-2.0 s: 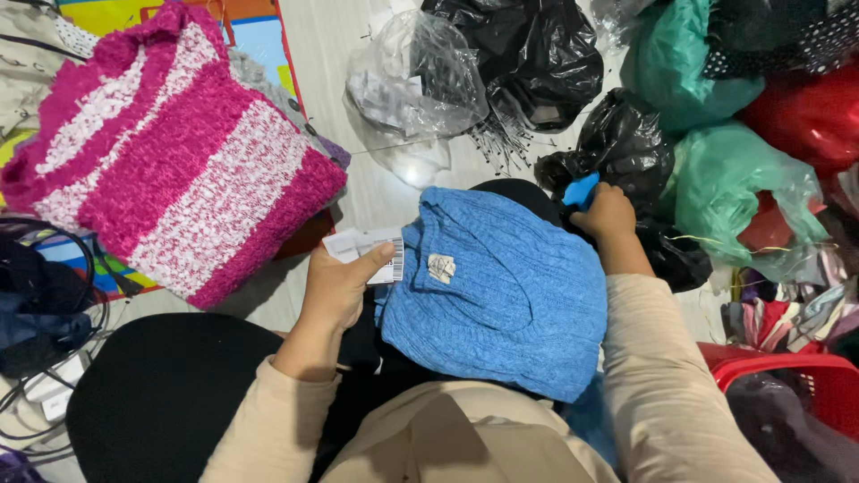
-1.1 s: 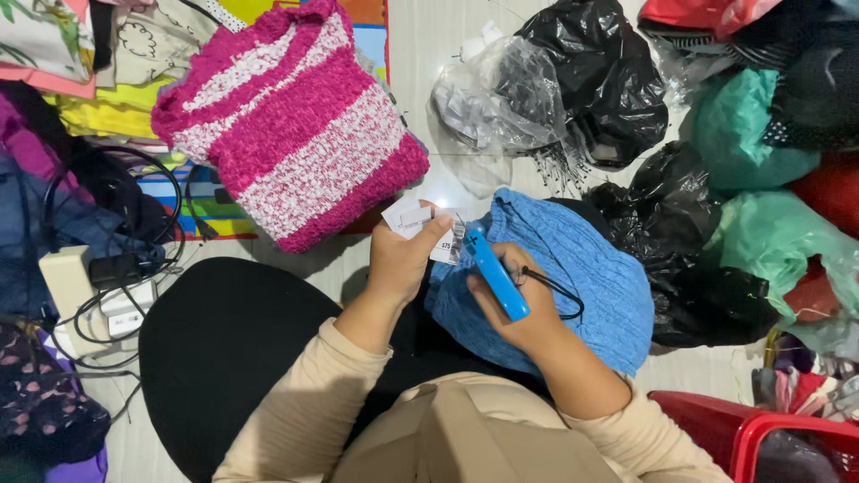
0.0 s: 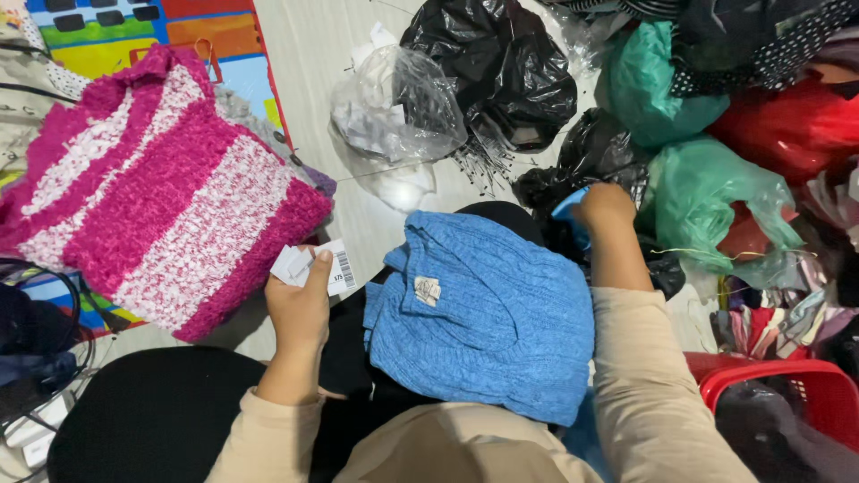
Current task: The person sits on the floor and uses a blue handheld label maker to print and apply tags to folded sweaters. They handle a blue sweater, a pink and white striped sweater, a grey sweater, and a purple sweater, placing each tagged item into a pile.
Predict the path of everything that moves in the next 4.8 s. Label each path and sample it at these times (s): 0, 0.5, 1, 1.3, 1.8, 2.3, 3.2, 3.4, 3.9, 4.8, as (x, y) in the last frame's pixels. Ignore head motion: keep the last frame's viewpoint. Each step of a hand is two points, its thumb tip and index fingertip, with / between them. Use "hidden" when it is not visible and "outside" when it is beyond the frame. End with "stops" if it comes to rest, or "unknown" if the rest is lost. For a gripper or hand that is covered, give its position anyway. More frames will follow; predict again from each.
stack of white barcode tags: (298, 266) (310, 266) (313, 264) (319, 263) (394, 302) (316, 263) (322, 285) (294, 275) (316, 273) (400, 276)
white barcode tag: hidden hidden hidden hidden hidden (358, 283) (356, 286) (352, 285) (392, 289) (468, 334)
left hand: (331, 253)/(319, 249) (338, 255)/(329, 254) (342, 254)/(334, 251) (346, 252)/(340, 250) (374, 305)/(394, 287) (347, 259)/(340, 249) (348, 266)/(345, 261) (335, 263)/(333, 255) (351, 264)/(354, 264) (413, 272)/(410, 271)
right hand: (575, 210)/(594, 203) (466, 159)/(470, 149) (514, 147)/(511, 143) (518, 126)/(514, 129) (391, 278)/(392, 274) (382, 204)/(376, 201) (354, 258)/(359, 260) (348, 261)/(352, 260) (363, 292)/(369, 274) (440, 302)/(441, 305)

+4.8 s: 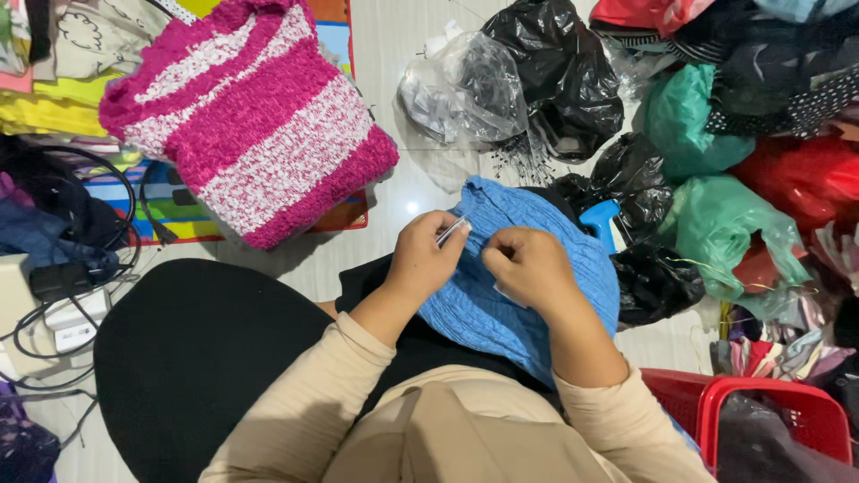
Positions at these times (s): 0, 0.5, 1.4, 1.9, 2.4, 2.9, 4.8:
blue knit sweater: (517, 279) (527, 274) (523, 279) (513, 289) (513, 289) (513, 289) (229, 233)
stack of white barcode tags: (451, 231) (442, 230) (435, 229) (403, 217) (442, 232) (450, 241) (280, 371)
white barcode tag: (507, 291) (485, 282) (481, 282) (476, 251) (475, 245) (472, 262) hidden
left hand: (465, 228)/(460, 228) (464, 230)/(458, 223) (459, 228)/(455, 227) (422, 198)/(424, 200) (468, 237)/(463, 226) (469, 237)/(469, 232) (290, 356)/(326, 356)
right hand: (487, 257)/(486, 263) (473, 242)/(469, 236) (469, 241)/(470, 242) (491, 230)/(499, 213) (497, 231)/(509, 213) (476, 239)/(488, 229) (288, 289)/(253, 227)

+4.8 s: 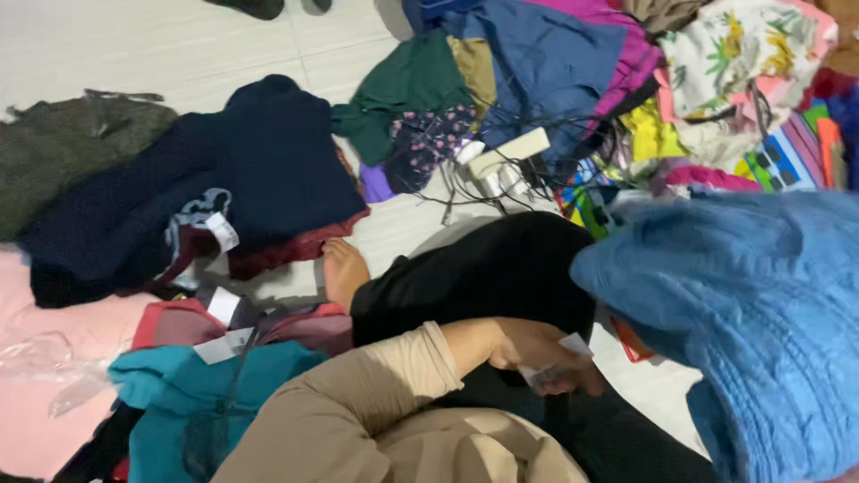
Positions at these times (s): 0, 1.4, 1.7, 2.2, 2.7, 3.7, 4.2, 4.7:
blue knit sweater: (745, 309) (267, 175) (267, 175) (267, 175) (267, 175) hidden hidden hidden
pink and white striped sweater: (705, 181) (705, 181) (768, 262) (713, 314) (691, 423) outside outside outside
stack of white barcode tags: (570, 349) (538, 237) (646, 288) hidden hidden outside (719, 430) (719, 406)
left hand: (596, 357)/(597, 385) (567, 248)/(569, 257) (671, 305)/(665, 314) (635, 320)/(649, 330) (652, 379)/(661, 390) outside outside/(730, 463) (742, 456)/(737, 440)
right hand: outside/(815, 343) (593, 270)/(603, 258) (661, 341)/(707, 292) (668, 393)/(684, 337) outside outside outside outside

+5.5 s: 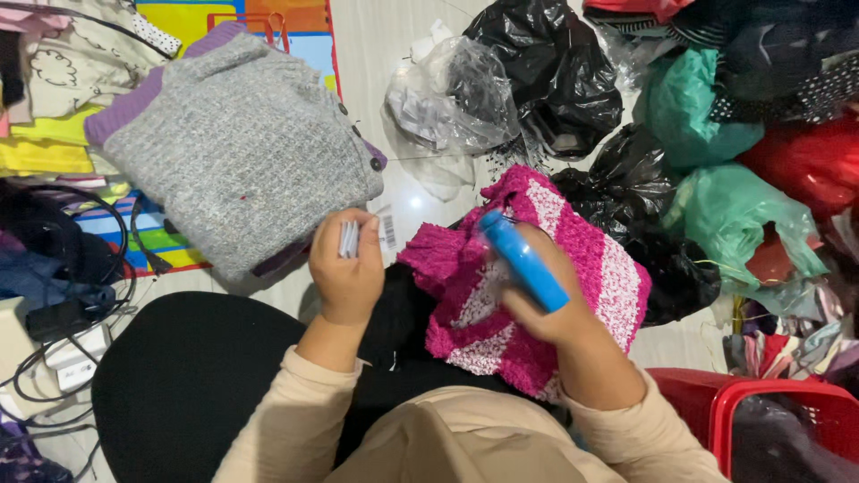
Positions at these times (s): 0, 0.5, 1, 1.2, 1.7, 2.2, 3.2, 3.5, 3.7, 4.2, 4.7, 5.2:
blue tagging gun: (523, 262) (590, 204) (584, 194) stops
stack of white barcode tags: (349, 239) (368, 238) (363, 234) (363, 231) (366, 231) (366, 230) (367, 227) (369, 233) (373, 233) (372, 234) (367, 236) (363, 228)
left hand: (374, 218)/(370, 222) (394, 222)/(388, 225) (391, 224)/(385, 225) (393, 223)/(387, 223) (393, 225)/(387, 223) (394, 225)/(388, 223) (396, 227)/(390, 225) (397, 229)/(392, 225) (400, 230)/(394, 226) (398, 230)/(392, 226) (394, 230)/(390, 223) (388, 228)/(389, 218)
right hand: (496, 278)/(499, 239) (591, 197)/(603, 186) (514, 139)/(515, 140) (517, 138)/(520, 137) (532, 134)/(533, 129) (554, 122)/(555, 117) (580, 102)/(579, 103) (551, 136)/(553, 134) (516, 153)/(515, 142) (463, 179)/(461, 172) (546, 110)/(551, 105) (635, 42)/(639, 44)

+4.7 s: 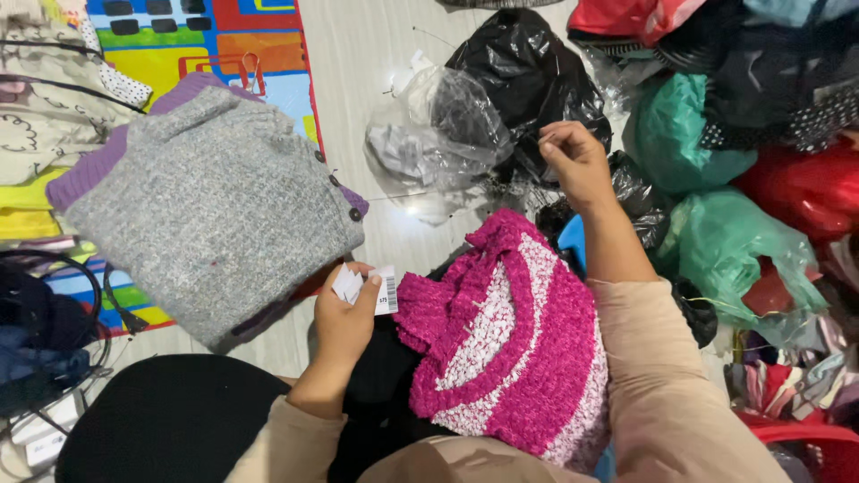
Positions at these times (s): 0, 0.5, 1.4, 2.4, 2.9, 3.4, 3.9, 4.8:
stack of white barcode tags: (349, 283) (344, 277) (354, 290) (341, 280) (349, 284) (448, 282) (420, 266) (454, 249)
white barcode tag: hidden hidden hidden (394, 291) (490, 313) (595, 338) (545, 266) (538, 274)
left hand: (378, 276)/(373, 269) (371, 277)/(371, 265) (393, 277)/(385, 268) (382, 271)/(379, 263) (386, 279)/(385, 275) (484, 301)/(466, 277) (457, 281)/(449, 273) (489, 257)/(478, 236)
right hand: (536, 144)/(541, 139) (625, 91)/(629, 94) (397, 277)/(400, 277) (389, 278)/(388, 270) (392, 291)/(388, 287) (566, 279)/(563, 276) (524, 217)/(524, 217) (537, 220)/(538, 218)

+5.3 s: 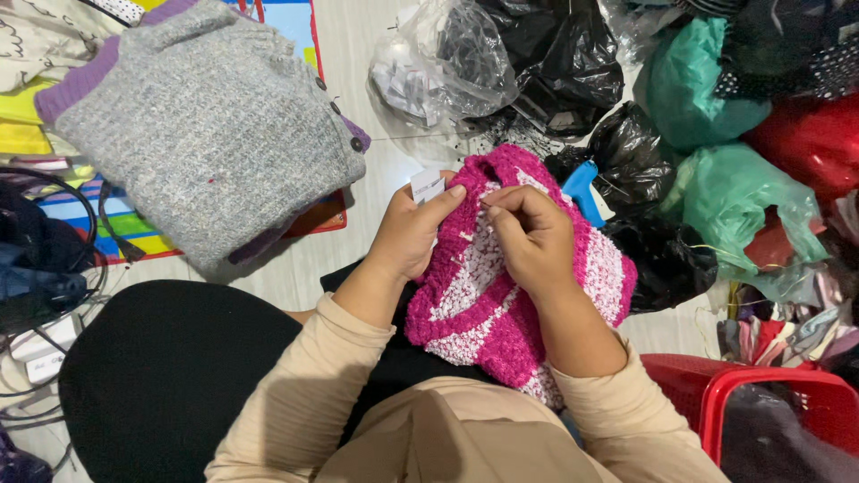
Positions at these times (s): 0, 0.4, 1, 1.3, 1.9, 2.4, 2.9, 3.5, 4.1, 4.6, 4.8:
pink and white striped sweater: (510, 275) (510, 271) (511, 272) (512, 277) (512, 277) (512, 277) (512, 277) (512, 277) (516, 274) (346, 321) outside
stack of white barcode tags: (427, 185) (424, 188) (418, 188) (404, 184) (417, 187) (434, 202) (453, 217) (450, 217) (348, 256) outside outside
white barcode tag: hidden hidden hidden (498, 212) (500, 209) (477, 220) (477, 204) (469, 225) (491, 221) hidden hidden
left hand: (460, 187)/(456, 180) (455, 191)/(451, 180) (467, 199)/(461, 180) (451, 186)/(442, 176) (468, 204)/(459, 182) (470, 204)/(458, 194) (467, 210)/(469, 202) (462, 209)/(463, 206) (389, 256)/(365, 253) outside/(6, 425) outside
right hand: (492, 209)/(491, 214) (487, 207)/(485, 212) (477, 205)/(474, 203) (513, 196)/(523, 179) (524, 198)/(527, 169) (486, 204)/(485, 195) (476, 214)/(480, 209) (474, 218)/(472, 207) (602, 315)/(584, 306) (420, 315)/(384, 271) (274, 406)/(225, 409)

